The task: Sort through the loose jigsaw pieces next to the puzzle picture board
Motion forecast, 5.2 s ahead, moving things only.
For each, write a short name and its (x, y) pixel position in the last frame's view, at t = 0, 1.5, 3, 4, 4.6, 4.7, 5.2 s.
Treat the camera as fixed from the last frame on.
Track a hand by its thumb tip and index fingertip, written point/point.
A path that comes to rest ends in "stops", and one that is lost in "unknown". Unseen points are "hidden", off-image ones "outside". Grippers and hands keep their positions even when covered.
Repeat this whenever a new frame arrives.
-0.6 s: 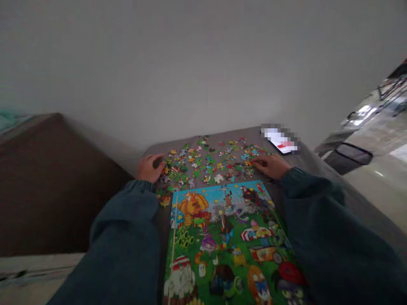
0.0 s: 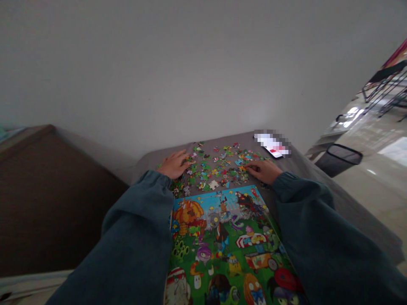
loose colorful jigsaw pieces: (213, 168) (204, 169) (208, 168) stops
right hand: (247, 168)/(243, 169) (247, 168)/(244, 168) (247, 169)/(242, 167) (247, 169)/(244, 168) (248, 168)/(244, 168) (249, 167)/(244, 167) (231, 197)/(222, 191)

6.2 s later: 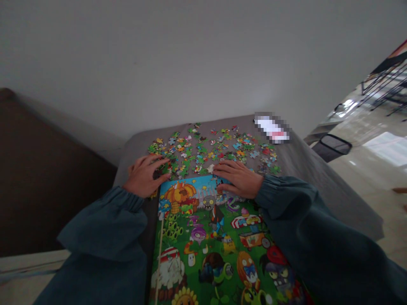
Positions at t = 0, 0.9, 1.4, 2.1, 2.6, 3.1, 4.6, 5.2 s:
left hand: (170, 172)/(168, 161) (169, 166)/(170, 162) (167, 166)/(169, 162) (162, 165)/(164, 159) (185, 180)/(180, 165) (176, 170)/(174, 160) (186, 161)/(185, 152) (165, 169)/(161, 153)
right hand: (216, 188)/(210, 174) (263, 143)/(255, 137) (266, 145)/(261, 140) (241, 154)/(238, 148) (241, 154)/(238, 151) stops

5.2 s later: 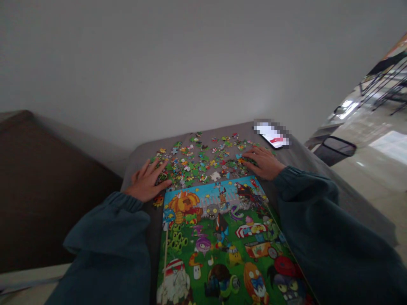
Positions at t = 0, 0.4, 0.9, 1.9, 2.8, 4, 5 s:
left hand: (169, 178)/(165, 162) (163, 176)/(160, 161) (168, 176)/(166, 161) (202, 191)/(204, 176) (200, 191)/(202, 182) (191, 186)/(192, 174) (191, 178)/(191, 165)
right hand: (243, 163)/(240, 158) (237, 184)/(233, 181) (236, 181)/(232, 180) (227, 178)/(219, 170) (261, 150)/(254, 145) (225, 181)/(221, 176) (227, 181)/(223, 177)

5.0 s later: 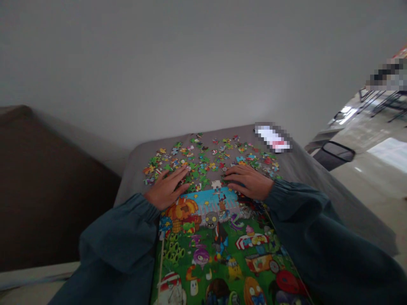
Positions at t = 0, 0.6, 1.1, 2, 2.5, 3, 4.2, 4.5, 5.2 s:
left hand: (190, 183)/(191, 169) (165, 171)/(164, 160) (162, 168)/(159, 159) (161, 170)/(160, 163) (162, 169)/(160, 161) (164, 168)/(160, 160) (161, 165)/(161, 163) unknown
right hand: (228, 186)/(223, 182) (228, 186)/(223, 183) (229, 186)/(223, 183) (228, 186)/(222, 182) (228, 185)/(222, 181) (226, 185)/(221, 179) (251, 157)/(247, 154) (270, 153)/(263, 151) (221, 168)/(220, 161)

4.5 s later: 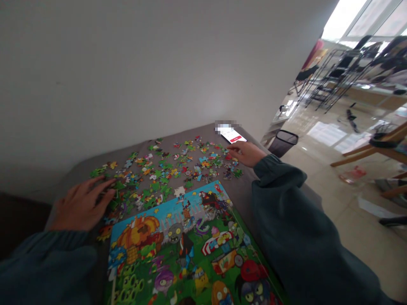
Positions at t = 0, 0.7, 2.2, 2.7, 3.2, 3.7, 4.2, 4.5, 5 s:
right hand: (229, 151)/(225, 150) (185, 175)/(185, 167) (233, 142)/(228, 143) (235, 142)/(229, 142) (227, 150)/(222, 146) (207, 162)/(207, 154) (207, 163)/(207, 159) stops

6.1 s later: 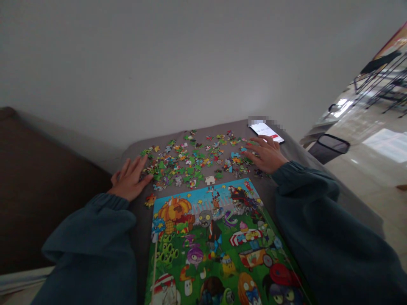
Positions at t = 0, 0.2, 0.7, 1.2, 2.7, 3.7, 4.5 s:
left hand: (152, 171)/(145, 156) (153, 167)/(143, 156) (163, 174)/(162, 161) (184, 184)/(186, 171) (186, 183)/(182, 168) (150, 169)/(143, 161) (172, 175)/(170, 164)

